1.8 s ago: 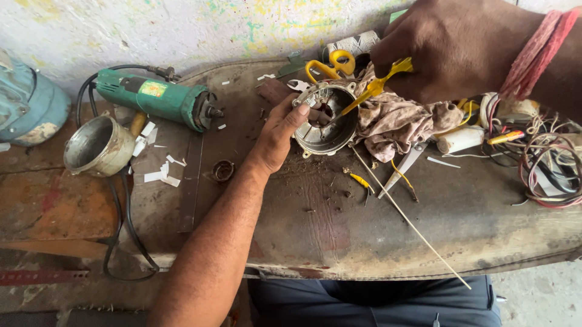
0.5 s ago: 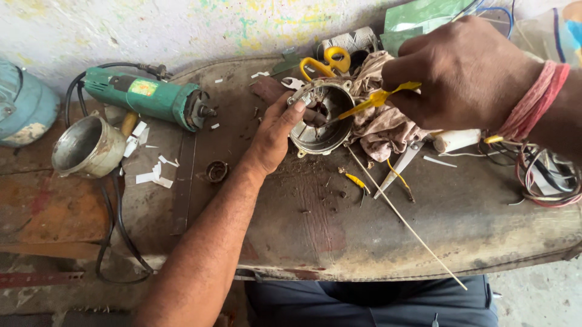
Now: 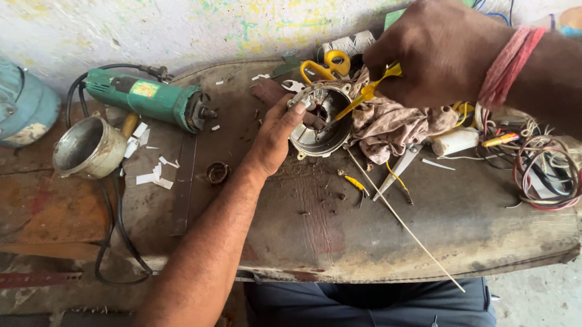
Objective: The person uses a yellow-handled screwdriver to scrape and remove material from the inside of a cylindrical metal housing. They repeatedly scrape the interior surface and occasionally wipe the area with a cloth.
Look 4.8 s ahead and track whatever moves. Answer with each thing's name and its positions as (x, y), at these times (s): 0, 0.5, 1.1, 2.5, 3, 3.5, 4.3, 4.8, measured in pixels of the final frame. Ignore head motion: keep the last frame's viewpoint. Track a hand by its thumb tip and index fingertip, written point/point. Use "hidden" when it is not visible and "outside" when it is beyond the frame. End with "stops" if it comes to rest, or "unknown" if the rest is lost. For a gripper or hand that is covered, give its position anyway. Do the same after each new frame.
yellow-handled screwdriver: (366, 93) (380, 89) (386, 89) (402, 106) (381, 102) (358, 98) (374, 141) (440, 147)
round metal housing with bolt lugs: (318, 120) (322, 119) (324, 119) (325, 117) (322, 117) (324, 117) (320, 117) (318, 107)
left hand: (300, 108)/(317, 96) (301, 109)/(316, 97) (302, 107)/(317, 93) (303, 109)/(320, 99) (299, 107)/(320, 94) (302, 105)/(318, 91) (291, 106)/(316, 97) (330, 138)/(314, 86)
right hand: (383, 87)/(373, 75) (404, 89)/(394, 77) (401, 90)/(393, 75) (418, 113)/(420, 101) (398, 104)/(400, 93) (362, 90)/(365, 86) (390, 139)/(388, 140) (452, 162)/(459, 148)

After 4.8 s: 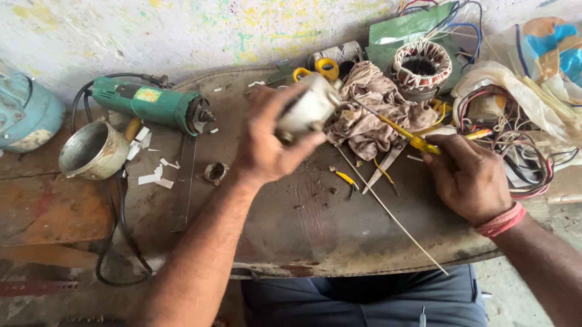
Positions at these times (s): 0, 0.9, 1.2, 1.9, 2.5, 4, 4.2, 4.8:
yellow-handled screwdriver: (418, 143) (434, 130) (436, 134) (396, 181) (424, 90) (333, 105) (329, 115) (328, 114)
round metal housing with bolt lugs: (307, 109) (314, 111) (309, 116) (306, 116) (306, 116) (289, 118) (290, 120) (290, 122)
left hand: (318, 135)/(303, 88) (285, 82)/(304, 90) (289, 83)/(278, 68) (318, 167)/(318, 160) (289, 97)/(277, 115) (267, 87)/(281, 89) (268, 90)/(282, 91) (269, 93)/(284, 92)
right hand: (430, 156)/(435, 143) (453, 143)/(453, 133) (456, 148)/(455, 134) (408, 200)/(399, 173) (398, 91)/(399, 93) (295, 111)/(297, 107) (292, 114)/(293, 110) (286, 102)/(292, 98)

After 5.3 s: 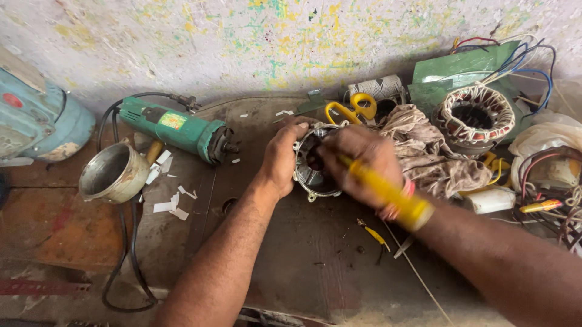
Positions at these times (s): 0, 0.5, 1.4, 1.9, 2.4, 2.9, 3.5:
yellow-handled screwdriver: (362, 173) (363, 176) (371, 165) (369, 150) (372, 134) (370, 141) (378, 140)
right hand: (322, 161)/(327, 160) (320, 151)/(340, 149) (323, 150)/(327, 144) (325, 145)/(336, 142) (336, 139)/(335, 138) (327, 138)/(332, 143) (333, 150)/(333, 148)

